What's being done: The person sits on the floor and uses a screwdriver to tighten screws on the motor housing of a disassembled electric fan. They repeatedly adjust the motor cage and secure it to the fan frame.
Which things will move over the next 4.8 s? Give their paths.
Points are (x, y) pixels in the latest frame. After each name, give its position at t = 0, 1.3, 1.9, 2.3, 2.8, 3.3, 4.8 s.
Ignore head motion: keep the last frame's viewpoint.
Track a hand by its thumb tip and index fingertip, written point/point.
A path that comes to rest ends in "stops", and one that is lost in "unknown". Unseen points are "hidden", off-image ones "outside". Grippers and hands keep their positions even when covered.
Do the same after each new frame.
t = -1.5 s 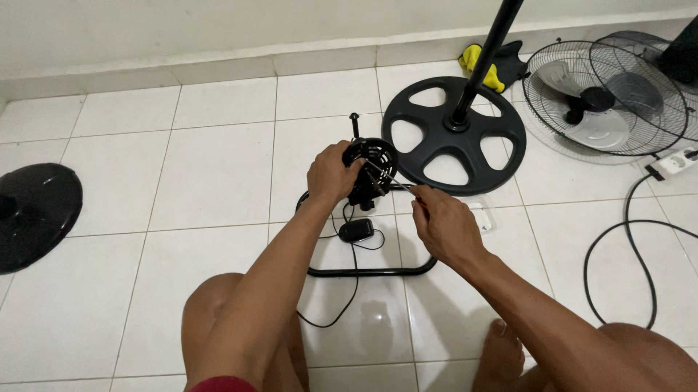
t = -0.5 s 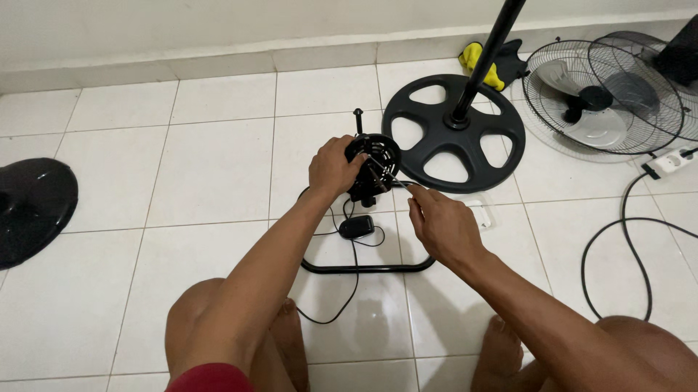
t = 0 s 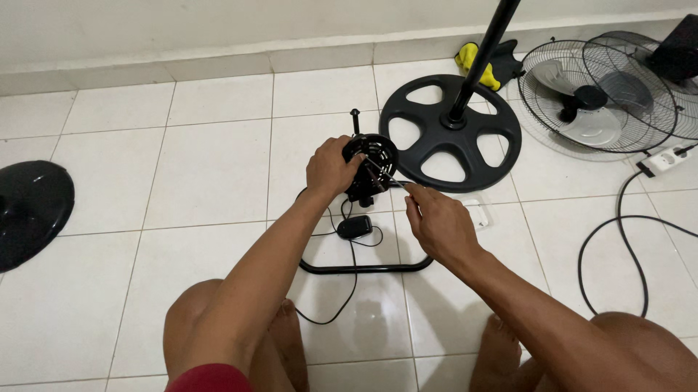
screwdriver with orange and black handle: (404, 187) (401, 186) (403, 192) (400, 192) (402, 195) (405, 193) (390, 197)
left hand: (362, 156)/(353, 147) (359, 155)/(351, 145) (357, 158)/(350, 147) (356, 158)/(349, 147) (356, 159)/(349, 145) (354, 161)/(349, 148) (350, 173)/(349, 145)
right hand: (409, 199)/(409, 187) (405, 199)/(407, 186) (403, 201)/(418, 199) (401, 199)/(416, 203) (401, 201)/(410, 199) (407, 200)/(415, 195) (396, 208)/(394, 197)

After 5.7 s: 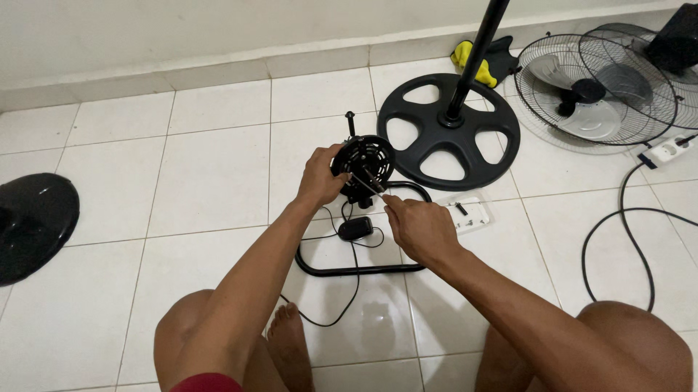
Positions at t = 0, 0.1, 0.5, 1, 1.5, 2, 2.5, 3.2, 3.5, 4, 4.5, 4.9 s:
right hand: (387, 209)/(386, 199) (388, 209)/(386, 198) (385, 221)/(382, 203) (391, 224)/(382, 201) (384, 211)/(391, 206) (388, 206)/(395, 206) (384, 212)/(389, 204) (388, 215)/(393, 203) (393, 207)/(395, 215) (389, 208)/(396, 213) (394, 208)/(397, 212) (393, 206)/(402, 212)

